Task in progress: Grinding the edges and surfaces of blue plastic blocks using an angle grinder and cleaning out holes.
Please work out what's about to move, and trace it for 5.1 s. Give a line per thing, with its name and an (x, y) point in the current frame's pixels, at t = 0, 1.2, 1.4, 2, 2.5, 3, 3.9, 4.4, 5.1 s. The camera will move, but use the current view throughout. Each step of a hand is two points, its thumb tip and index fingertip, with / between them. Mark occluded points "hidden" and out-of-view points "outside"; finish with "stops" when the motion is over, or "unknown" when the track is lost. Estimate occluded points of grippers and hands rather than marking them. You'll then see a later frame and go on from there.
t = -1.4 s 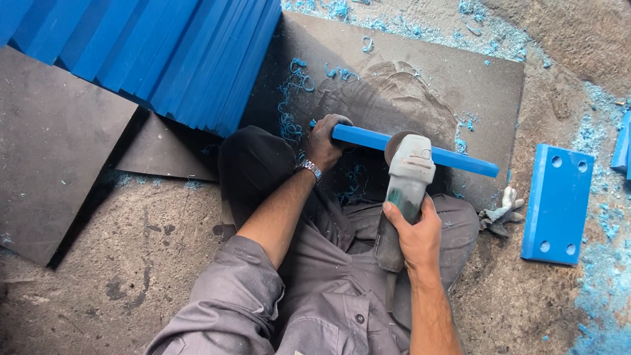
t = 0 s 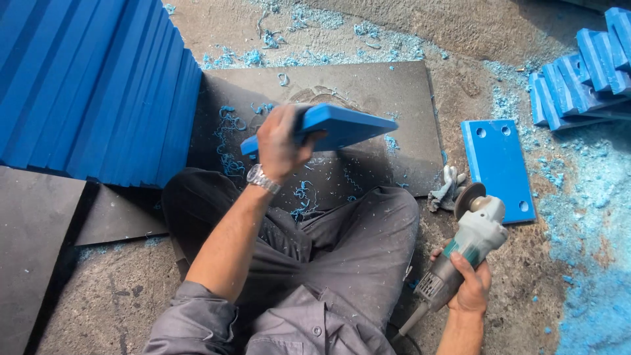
blue plastic block with four holes: (325, 130) (326, 125) (286, 135) (330, 152) (327, 152) (327, 152) (330, 150) (325, 150) (322, 149)
angle grinder: (467, 247) (430, 242) (434, 238) (440, 210) (427, 191) (423, 187) (438, 184) (382, 184) (347, 187)
left hand: (321, 129)/(308, 109) (306, 133)/(299, 117) (330, 134)/(332, 113) (368, 154)/(378, 137) (274, 163)/(266, 149) (271, 164)/(268, 150) (268, 163)/(269, 149) (271, 161)/(262, 146) (268, 162)/(260, 145)
right hand: (455, 255)/(459, 236) (418, 250)/(426, 232) (421, 245)/(429, 231) (418, 216)/(440, 206) (408, 198)/(427, 186) (405, 195)/(426, 183) (420, 191)/(436, 184) (365, 195)/(384, 180) (329, 199)/(350, 183)

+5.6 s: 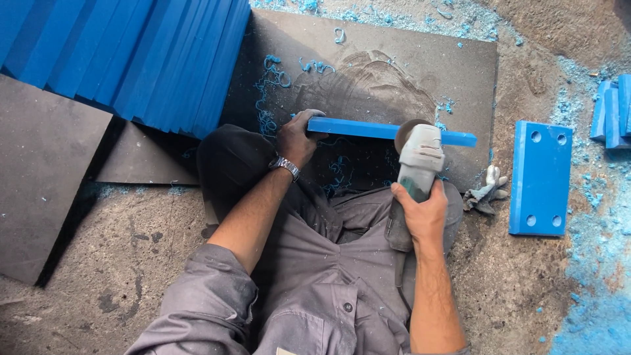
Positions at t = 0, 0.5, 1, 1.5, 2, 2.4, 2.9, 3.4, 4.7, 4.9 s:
blue plastic block with four holes: (388, 132) (393, 137) (395, 139) (392, 140) (412, 133) (413, 121) (419, 141) (409, 140) (403, 130) (403, 135)
angle grinder: (415, 179) (343, 167) (340, 174) (452, 192) (519, 248) (494, 256) (490, 236) (488, 228) (418, 208) (465, 224)
left hand: (324, 133)/(322, 114) (321, 129)/(319, 113) (321, 129)/(320, 117) (323, 134)/(326, 118) (348, 129)/(349, 111) (425, 134)/(453, 109) (395, 149)/(385, 114) (381, 149)/(378, 127) stops
right hand: (394, 185)/(418, 176) (327, 185)/(351, 156) (324, 194)/(348, 164) (436, 195)/(449, 187) (514, 244)/(513, 236) (489, 257)/(484, 241) (469, 236)/(486, 225) (461, 227)/(486, 217) (392, 221)/(423, 197) (437, 226)/(463, 212)

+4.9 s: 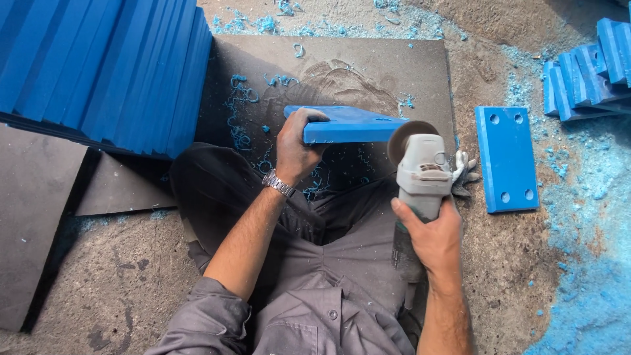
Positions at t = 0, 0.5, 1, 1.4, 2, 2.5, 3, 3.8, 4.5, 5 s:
blue plastic block with four holes: (350, 125) (346, 118) (351, 121) (349, 124) (356, 130) (360, 132) (350, 134) (348, 130) (357, 129) (356, 145)
angle grinder: (421, 197) (358, 189) (324, 185) (456, 209) (355, 217) (490, 218) (489, 247) (478, 240) (500, 242) (473, 253)
left hand: (333, 138)/(324, 118) (328, 135)/(320, 117) (331, 138)/(318, 116) (328, 142)/(323, 123) (340, 153)/(330, 133) (334, 151)/(330, 130) (314, 128)/(318, 112) (363, 137)/(378, 118) (302, 139)/(292, 114) (301, 165)/(313, 143)
right hand: (395, 203)/(420, 187) (349, 206)/(378, 180) (324, 209)/(353, 177) (447, 206)/(464, 197) (341, 245)/(354, 212) (474, 223)/(478, 213) (478, 242)/(475, 234) (461, 243)/(456, 238) (484, 264)/(477, 234) (436, 268)/(476, 257)

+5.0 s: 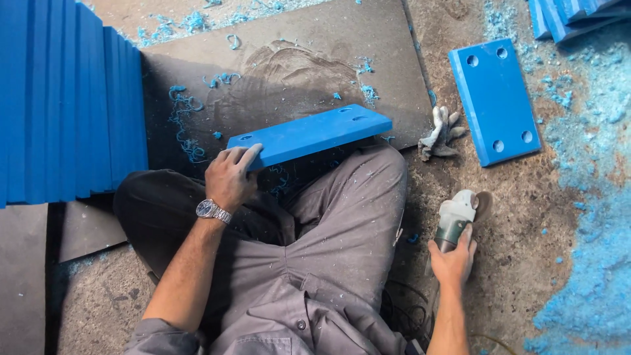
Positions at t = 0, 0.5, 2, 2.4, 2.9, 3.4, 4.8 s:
blue plastic block with four holes: (308, 136) (310, 133) (306, 146) (298, 133) (291, 129) (287, 130) (281, 131)
angle grinder: (454, 227) (463, 209) (439, 245) stops
small dark deburring tool: hidden hidden hidden (419, 177) (269, 163) (265, 156) (241, 119)
left hand: (255, 170)/(259, 145) (247, 165)/(251, 140) (287, 171)/(306, 148) (292, 160)/(306, 140) (273, 175)/(230, 157) (273, 175)/(231, 156) (279, 175)/(240, 143)
right hand: (430, 241)/(471, 223) (439, 237)/(466, 211) (409, 227)/(398, 223) (409, 179)/(423, 174) (266, 166)/(269, 158) (263, 156)/(273, 153) (241, 123)/(246, 116)

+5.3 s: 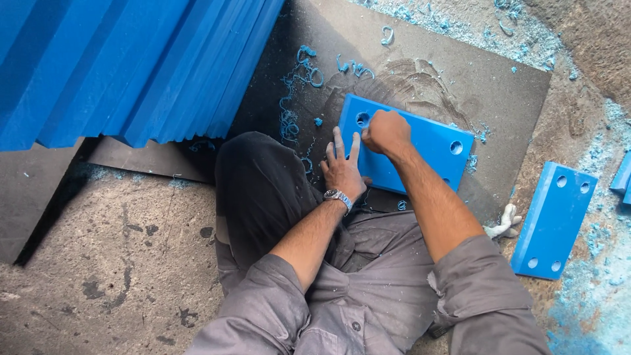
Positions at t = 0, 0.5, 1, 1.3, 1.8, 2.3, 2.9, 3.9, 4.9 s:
blue plastic block with four holes: (406, 147) (406, 149) (399, 152) (392, 156) (391, 157) (392, 156) (393, 155) (394, 155) (414, 161)
small dark deburring tool: (367, 126) (374, 117) (472, 147) (456, 143) (447, 157) (459, 153) (450, 180) (458, 194) hidden
left hand: (368, 183)/(356, 132) (368, 183)/(355, 133) (386, 198)/(407, 165) (386, 194)/(410, 163) (387, 190)/(410, 161) (387, 193)/(410, 164) (387, 198)/(411, 163) (389, 197)/(412, 164) (367, 179)/(357, 168)
right hand: (365, 130)/(378, 132) (377, 115)/(389, 109) (467, 151)/(477, 145) (456, 145)/(464, 142) (443, 162)/(453, 167) (458, 151)/(476, 151) (446, 184)/(453, 178) (449, 199)/(461, 200) (454, 187)/(465, 180)

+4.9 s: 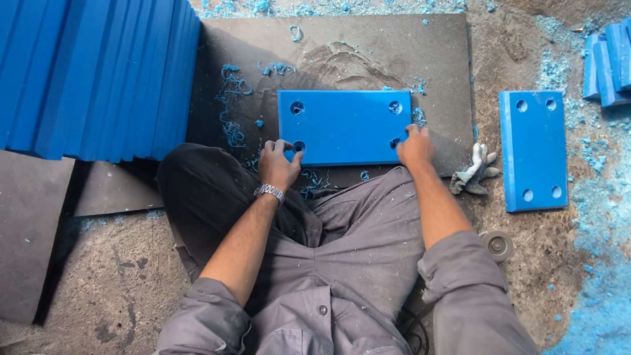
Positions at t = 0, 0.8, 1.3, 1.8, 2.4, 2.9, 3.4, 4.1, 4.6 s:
blue plastic block with four holes: (345, 127) (346, 120) (341, 127) (346, 120) (321, 155) (379, 125) outside outside outside
small dark deburring tool: hidden hidden hidden hidden hidden hidden hidden (241, 89) (324, 146)
left hand: (301, 155)/(290, 148) (302, 144)/(288, 129) (252, 97)/(244, 104) (285, 126)/(267, 127) (296, 126)/(311, 127) (223, 163)/(227, 118) outside outside outside
right hand: (400, 140)/(409, 131) (395, 103)/(400, 100) (389, 141)/(411, 135) (403, 137)/(424, 130) (302, 235)/(288, 189) (452, 171)/(479, 130) (52, 49)/outside (221, 104)/(223, 84) (309, 148)/(306, 140)

